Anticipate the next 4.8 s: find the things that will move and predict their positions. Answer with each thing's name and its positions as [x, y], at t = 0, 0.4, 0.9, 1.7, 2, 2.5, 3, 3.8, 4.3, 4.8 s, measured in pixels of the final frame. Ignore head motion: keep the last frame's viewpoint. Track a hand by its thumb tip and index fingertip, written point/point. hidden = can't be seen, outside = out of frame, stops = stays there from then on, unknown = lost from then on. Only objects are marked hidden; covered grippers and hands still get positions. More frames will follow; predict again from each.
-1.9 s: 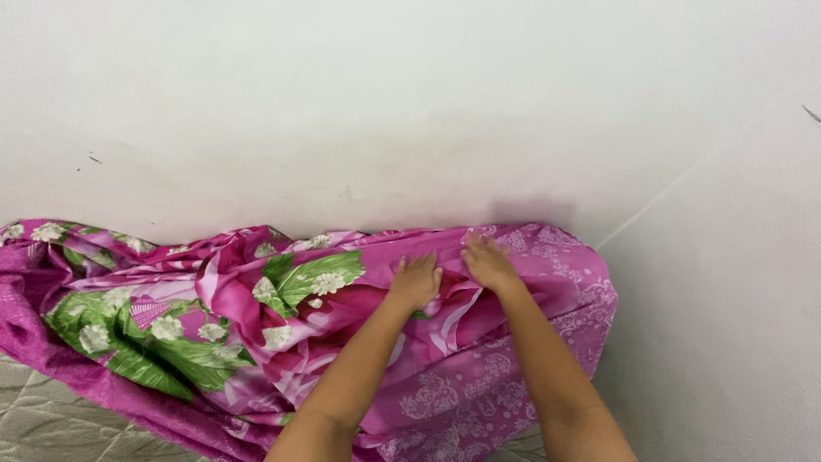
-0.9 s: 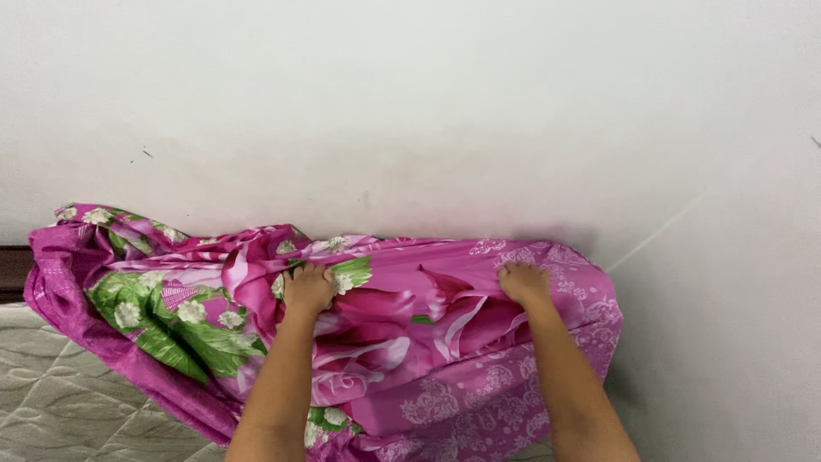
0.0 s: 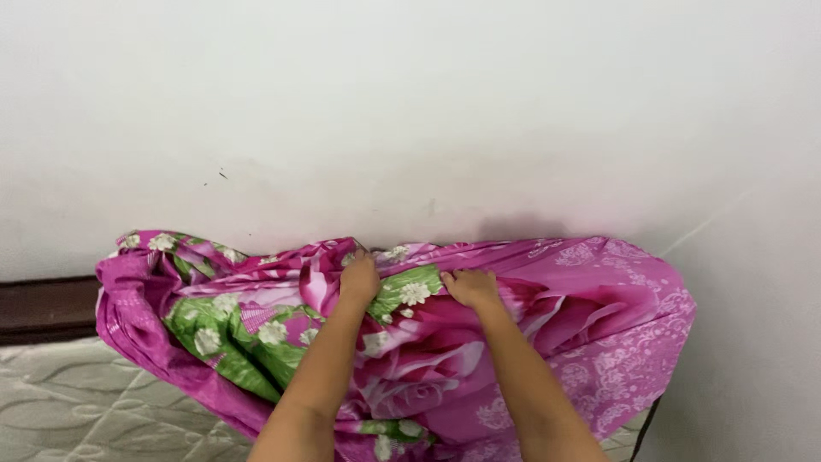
pink floral bed sheet: [404, 344] [403, 340] [392, 337] [375, 342] [369, 344] [367, 356] [376, 368] [351, 380] [328, 381] [332, 378]
left hand: [377, 275]/[370, 262] [373, 275]/[371, 270] [371, 260]/[364, 245] [305, 263]/[305, 252] [288, 274]/[275, 261] [276, 310]/[271, 302] [281, 321]/[275, 317] [243, 323]/[242, 318] [192, 335]/[184, 331] [212, 325]/[211, 309]
right hand: [444, 274]/[456, 276] [437, 277]/[446, 272] [426, 278]/[434, 269] [368, 283]/[379, 273] [341, 288]/[354, 280] [343, 288]/[348, 285] [362, 283]/[367, 283] [353, 295]/[364, 301] [324, 297]/[338, 294] [314, 295]/[329, 293]

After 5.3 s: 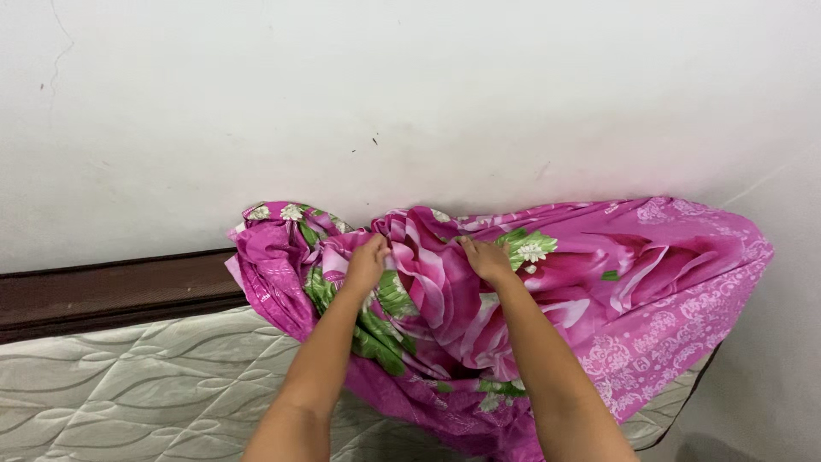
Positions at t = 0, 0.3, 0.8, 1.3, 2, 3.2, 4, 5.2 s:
pink floral bed sheet: [485, 314] [484, 314] [486, 315] [482, 317] [485, 315] [466, 312] [460, 306] [452, 306]
quilted mattress with brown sides: [231, 372] [231, 372] [231, 372] [231, 372] [231, 372] [231, 372] [211, 344] [212, 312]
left hand: [389, 248]/[383, 248] [382, 264]/[364, 270] [326, 278]/[331, 276] [280, 280]/[278, 280] [344, 264]/[326, 251] [361, 257]/[356, 246] [399, 241]/[386, 231] [400, 228]/[388, 226]
right hand: [464, 239]/[463, 241] [463, 239]/[464, 236] [458, 243]/[463, 236] [450, 258]/[458, 237] [440, 277]/[452, 239] [437, 242]/[446, 248] [439, 242]/[449, 251] [444, 254]/[451, 257]

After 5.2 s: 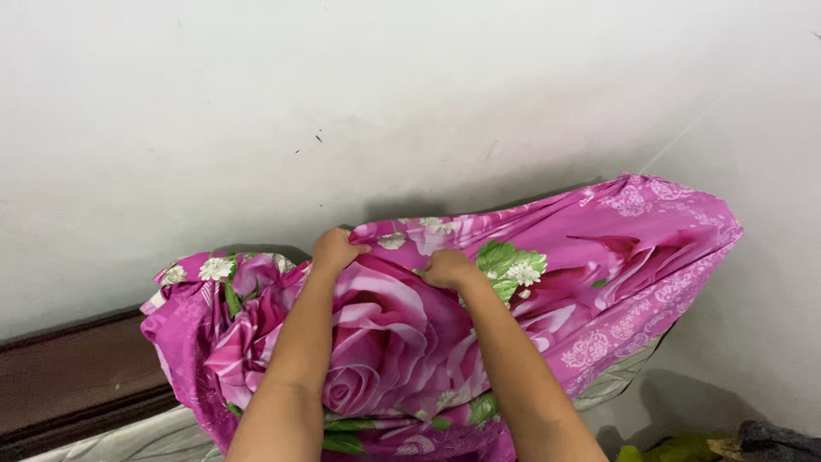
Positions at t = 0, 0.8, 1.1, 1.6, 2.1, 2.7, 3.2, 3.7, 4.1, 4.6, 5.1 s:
pink floral bed sheet: [443, 334] [441, 327] [443, 321] [446, 317] [443, 316] [446, 317] [463, 316] [474, 306] [476, 310] [482, 304] [503, 303]
quilted mattress with brown sides: [148, 417] [147, 405] [150, 406] [154, 421] [151, 424] [146, 395] [142, 357] [178, 349] [190, 370] [205, 380] hidden
left hand: [369, 252]/[353, 250] [354, 253]/[350, 253] [351, 253]/[348, 252] [355, 254]/[351, 253] [355, 258]/[347, 255] [415, 263]/[403, 239] [430, 237]/[415, 250] [438, 233]/[419, 248] [435, 239]/[417, 253] [435, 242]/[418, 254] [519, 227]/[511, 228]
right hand: [425, 278]/[432, 277] [432, 279]/[432, 276] [440, 245]/[438, 239] [442, 233]/[440, 227] [424, 237]/[436, 217] [432, 240]/[439, 217] [454, 233]/[450, 230] [524, 218]/[522, 215] [530, 216]/[530, 215] [523, 219]/[529, 211] [520, 222]/[524, 219]

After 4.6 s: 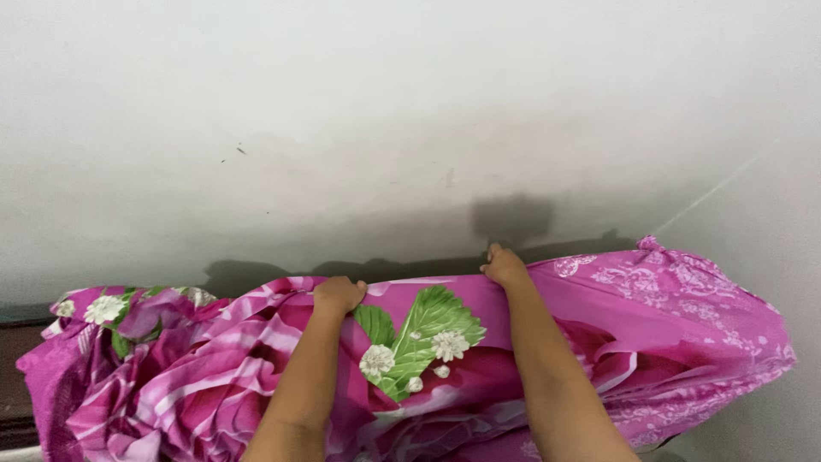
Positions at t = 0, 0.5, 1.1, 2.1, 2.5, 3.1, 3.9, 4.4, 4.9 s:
pink floral bed sheet: [404, 362] [432, 364] [449, 363] [449, 363] [454, 359] [501, 361] [499, 347] stops
left hand: [361, 283]/[346, 291] [465, 281]/[459, 280] [480, 269]/[472, 279] [482, 272]/[469, 286] [499, 273]/[484, 277] [577, 284]/[545, 274] [574, 276]/[546, 277] [576, 276]/[545, 277] [577, 282]/[548, 276]
right hand: [482, 269]/[493, 260] [480, 271]/[487, 268] [523, 262]/[516, 260] [578, 251]/[578, 243] [565, 263]/[565, 262] [597, 255]/[595, 253] [660, 255]/[656, 249] [662, 252]/[664, 252] [656, 252]/[653, 249]

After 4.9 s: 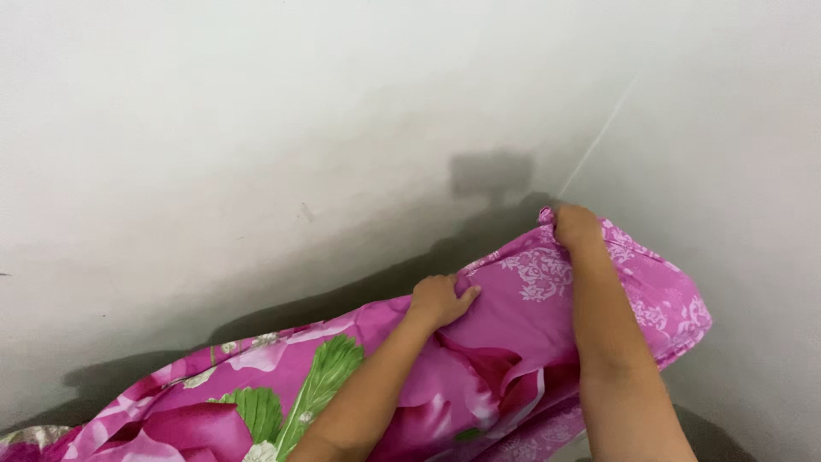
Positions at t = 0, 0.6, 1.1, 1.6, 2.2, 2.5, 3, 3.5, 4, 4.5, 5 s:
pink floral bed sheet: [421, 372] [417, 375] [401, 387] [341, 411] [310, 437] [296, 449] outside outside outside outside outside
quilted mattress with brown sides: hidden outside [607, 438] outside outside outside outside outside outside outside outside
left hand: [479, 291]/[454, 286] [475, 295]/[450, 287] [416, 297]/[410, 304] [326, 322]/[320, 331] [283, 337]/[281, 348] [247, 360]/[250, 360] [183, 424]/[176, 386] outside/[117, 442] outside outside outside
right hand: [563, 224]/[561, 220] [537, 228]/[539, 227] [429, 286]/[430, 282] [417, 296]/[429, 285] [331, 326]/[335, 311] [291, 354]/[300, 332] [223, 401]/[230, 363] [171, 445]/[187, 397] outside/[140, 430] outside/[120, 435] outside/[120, 429]

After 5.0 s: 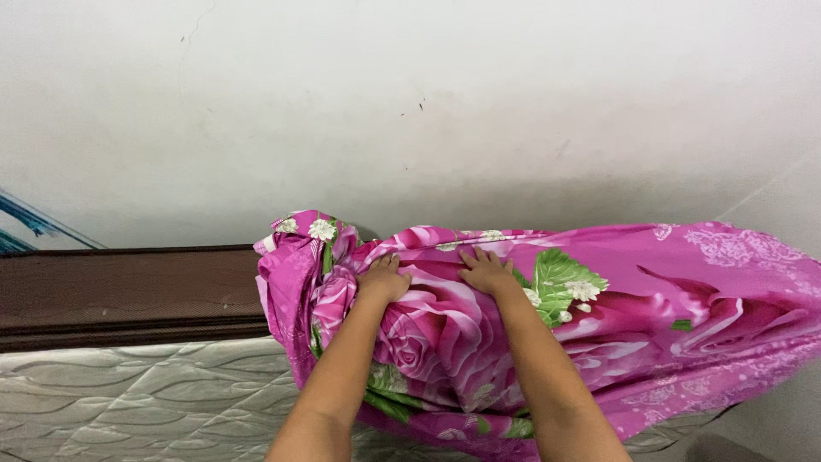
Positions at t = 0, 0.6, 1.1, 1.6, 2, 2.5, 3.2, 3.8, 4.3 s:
pink floral bed sheet: [513, 327] [508, 328] [504, 333] [500, 340] [495, 336] stops
quilted mattress with brown sides: [237, 366] [232, 350] [217, 318] [198, 318] [183, 315] [179, 309] [191, 303] [190, 315] [185, 314]
left hand: [410, 275]/[395, 256] [405, 275]/[399, 264] [395, 244]/[392, 234] [396, 233]/[392, 231] [385, 247]/[384, 242] [363, 217]/[365, 205] [360, 241]/[360, 240] [385, 262]/[388, 253] [363, 271]/[368, 262]
right hand: [459, 274]/[461, 251] [424, 260]/[451, 241] [431, 266]/[449, 244] [447, 265]/[452, 245] [434, 261]/[452, 246] [417, 265]/[435, 242] [412, 271]/[431, 247] [407, 275]/[424, 253] [366, 284]/[384, 256]

